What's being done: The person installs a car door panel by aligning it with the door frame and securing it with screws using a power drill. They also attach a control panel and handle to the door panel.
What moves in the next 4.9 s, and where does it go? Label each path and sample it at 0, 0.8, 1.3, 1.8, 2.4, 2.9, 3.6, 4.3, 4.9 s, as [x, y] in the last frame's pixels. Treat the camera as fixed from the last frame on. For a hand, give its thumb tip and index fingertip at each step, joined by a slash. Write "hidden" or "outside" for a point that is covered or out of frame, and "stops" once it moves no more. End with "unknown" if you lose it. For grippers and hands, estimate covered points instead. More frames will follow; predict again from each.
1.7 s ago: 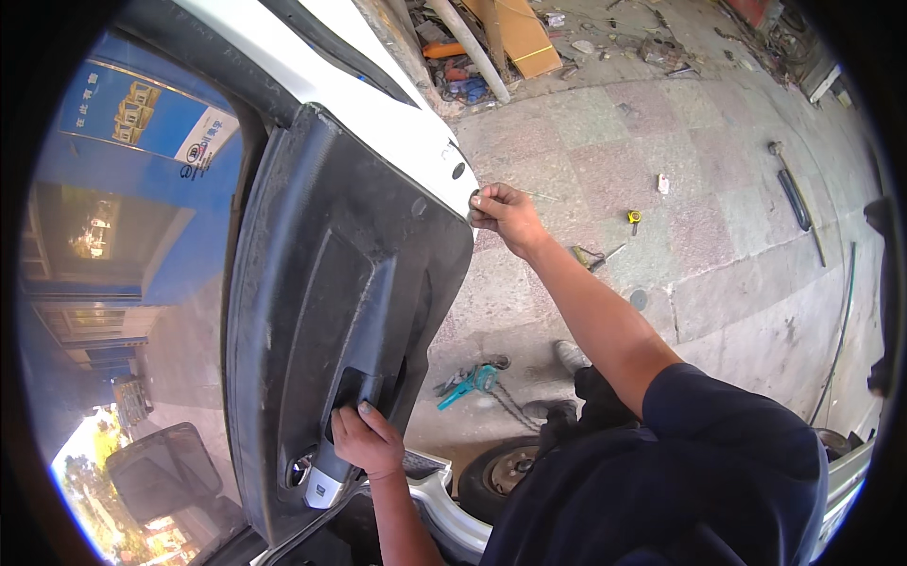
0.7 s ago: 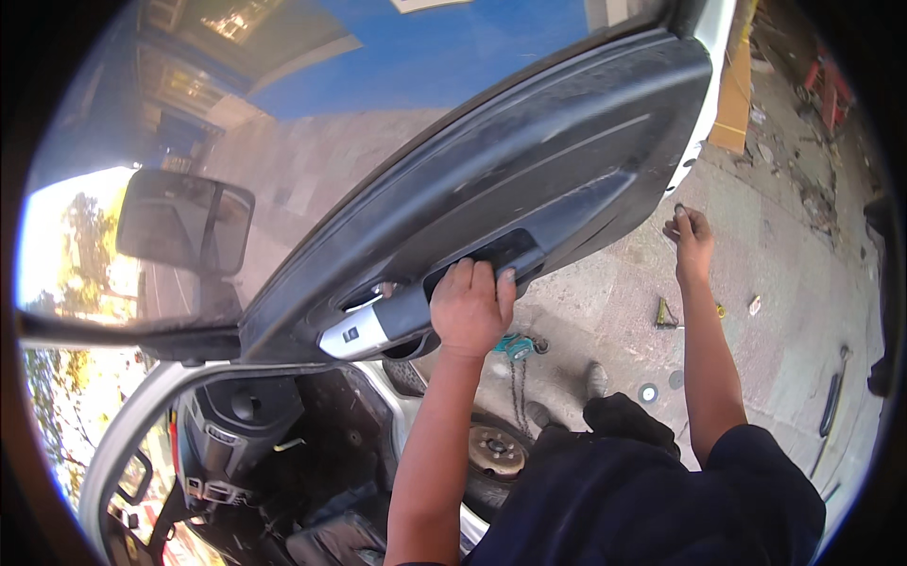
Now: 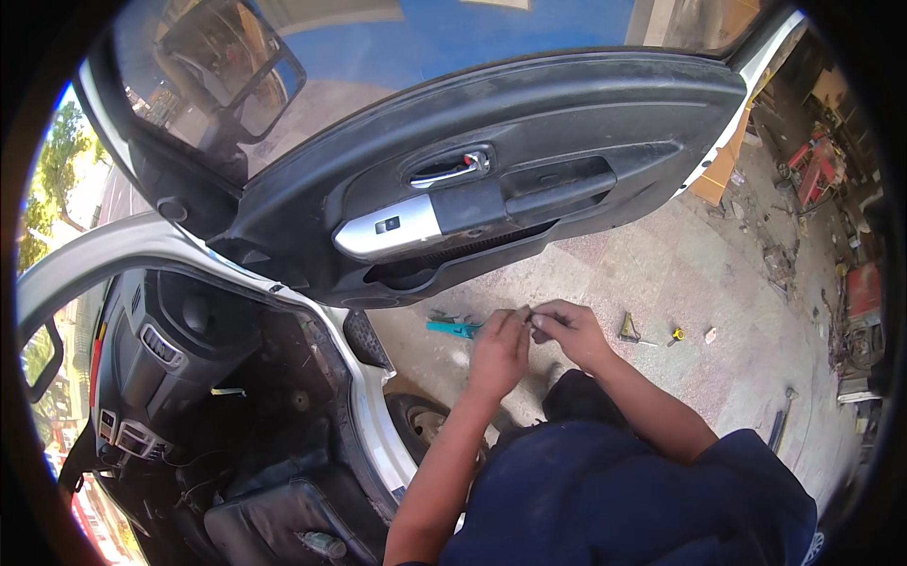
small dark panel clip: [530, 316] [479, 240] [479, 238] [482, 238] [490, 235] [500, 217] [438, 367] [419, 425] [579, 278]
left hand: [527, 327]/[524, 305] [471, 246]/[468, 238] [469, 243]/[467, 239] [467, 237]/[436, 223] [467, 241]/[435, 207] [421, 451]/[401, 445] [343, 564]/outside [420, 436]/[414, 427] [511, 288]/[508, 271]
right hand: [537, 319]/[531, 315] [485, 242]/[491, 237] [490, 241]/[495, 237] [490, 241]/[497, 237] [492, 236]/[504, 237] [500, 218]/[512, 223] [437, 370]/[443, 364] [442, 432]/[424, 421] [578, 283]/[578, 276]

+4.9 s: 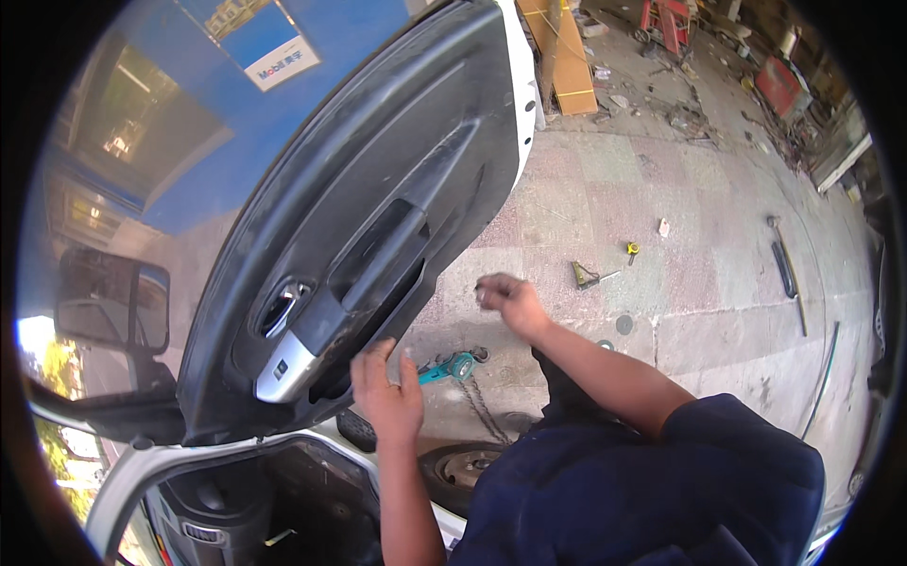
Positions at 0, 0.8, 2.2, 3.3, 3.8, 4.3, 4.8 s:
car door with dark gray panel: [298, 233] [312, 233] [314, 221] [309, 220] [298, 218] [292, 225] [295, 228]
small dark panel clip: [479, 289] [487, 230] [482, 231] [479, 234] [477, 236] hidden hidden
left hand: [403, 355]/[390, 343] [380, 293]/[355, 273] [378, 293]/[349, 272] [380, 295]/[348, 275] [377, 306]/[340, 290] stops
right hand: [479, 295]/[478, 286] [484, 235]/[491, 229] [480, 230]/[482, 231] [481, 231]/[482, 231] [479, 229]/[470, 228] stops

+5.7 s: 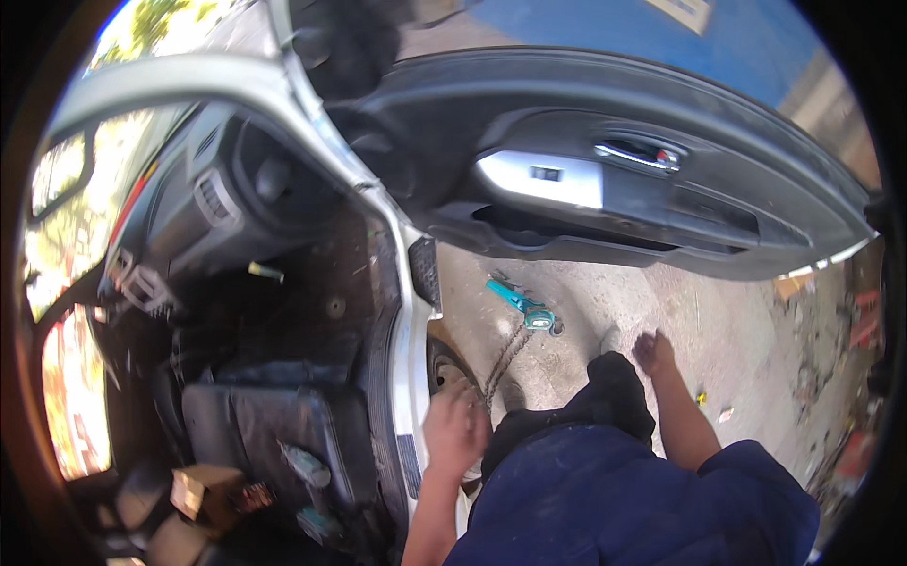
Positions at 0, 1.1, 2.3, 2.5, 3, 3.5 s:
left hand: [476, 406]/[473, 391] [328, 531]/[323, 528] [346, 511]/[325, 528] [333, 513]/[312, 523] [308, 479]/[300, 480] [306, 470]/[298, 465]
right hand: [656, 328]/[643, 331] [554, 337]/[556, 345] [514, 345]/[517, 348] [509, 349]/[513, 353] [544, 365]/[547, 368] [559, 382]/[562, 388]

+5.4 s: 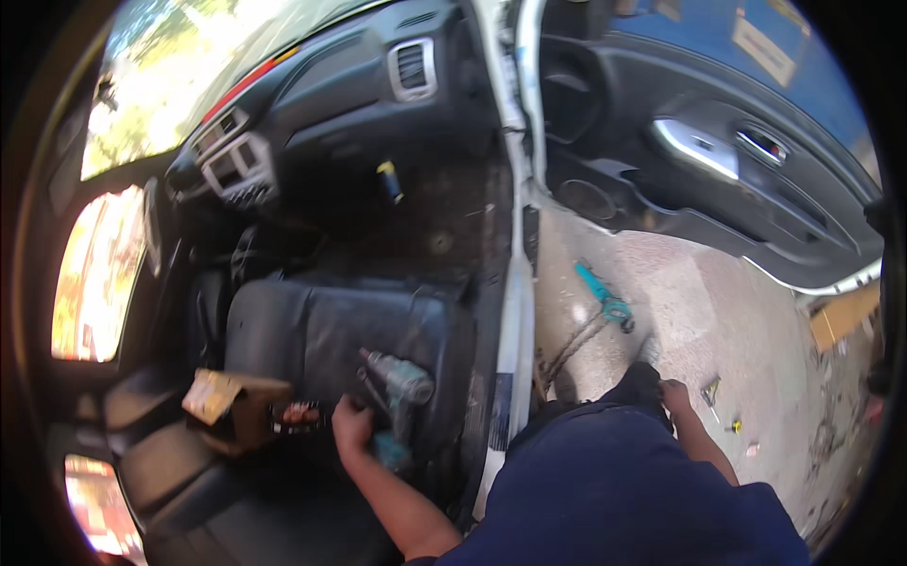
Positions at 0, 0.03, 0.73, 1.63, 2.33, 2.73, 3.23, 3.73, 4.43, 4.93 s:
teal cordless drill: [404, 392] [404, 392] [404, 392] [404, 392] [404, 392] [392, 401] [374, 411] [632, 285] [749, 232] [731, 201]
left hand: [366, 412]/[360, 404] [364, 418]/[358, 411] [358, 418]/[356, 412] [354, 418]/[346, 417] [343, 421]/[333, 421] [382, 403]/[369, 406] [385, 432]/[357, 416] [592, 351]/[556, 271] [723, 198]/[717, 185] [725, 166]/[728, 175]
right hand: [653, 379]/[649, 386] [653, 378]/[649, 386] [651, 371]/[649, 378] [643, 372]/[641, 379] [642, 369]/[639, 376] [617, 346]/[614, 350] [572, 356]/[566, 349] [580, 375]/[569, 307] [720, 236]/[718, 231] [714, 188]/[711, 188]

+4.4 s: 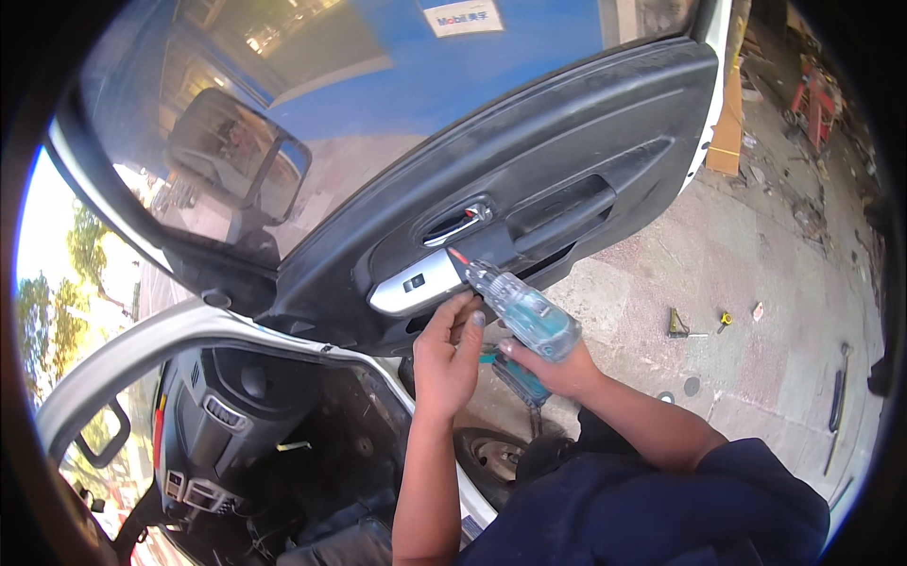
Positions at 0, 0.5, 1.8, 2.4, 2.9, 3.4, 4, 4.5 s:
teal cordless drill: [529, 320] [499, 297] [482, 293] [468, 301] [467, 306] [472, 303] [473, 300] [485, 302]
left hand: [477, 318]/[471, 298] [461, 275]/[480, 265] [459, 274]/[474, 269] [444, 300]/[432, 266] [387, 323]/[376, 288] [396, 331]/[385, 303] [395, 321]/[391, 299] [428, 248]/[439, 227]
right hand: [504, 348]/[508, 331] [467, 309]/[475, 294] [452, 293]/[452, 293] [440, 286]/[427, 286] [429, 282]/[421, 297] [443, 279]/[434, 291] [436, 288]/[434, 304] [445, 296]/[449, 305]

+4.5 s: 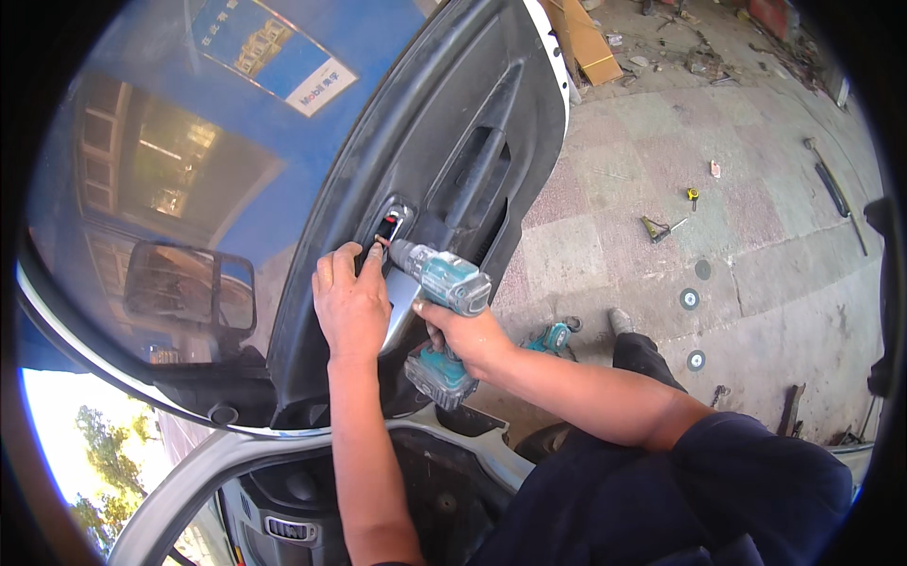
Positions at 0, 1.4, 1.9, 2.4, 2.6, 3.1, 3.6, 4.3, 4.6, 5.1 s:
car door with dark gray panel: [390, 163] [413, 144] [384, 134] [381, 199] stops
teal cordless drill: [448, 287] [581, 248] [616, 229] [625, 252] [629, 245] [629, 262] [632, 261] [622, 245] [624, 228] [628, 212]
chrome interior door handle: [387, 231] [397, 215] [396, 241] stops
left hand: [375, 273]/[374, 250] [418, 235]/[424, 224] [453, 175]/[458, 166] [421, 201]/[423, 183] [421, 280]/[422, 255] [452, 295]/[457, 302] [454, 285]/[457, 282] [457, 297]/[455, 284] stops
right hand: [413, 306]/[422, 313] [565, 267]/[560, 264] [601, 238]/[602, 240] [614, 265]/[617, 265] [619, 262]/[622, 261] [619, 279]/[623, 279] [621, 281]/[624, 282] [619, 265]/[621, 266] [620, 252]/[624, 250] [629, 233]/[631, 234]

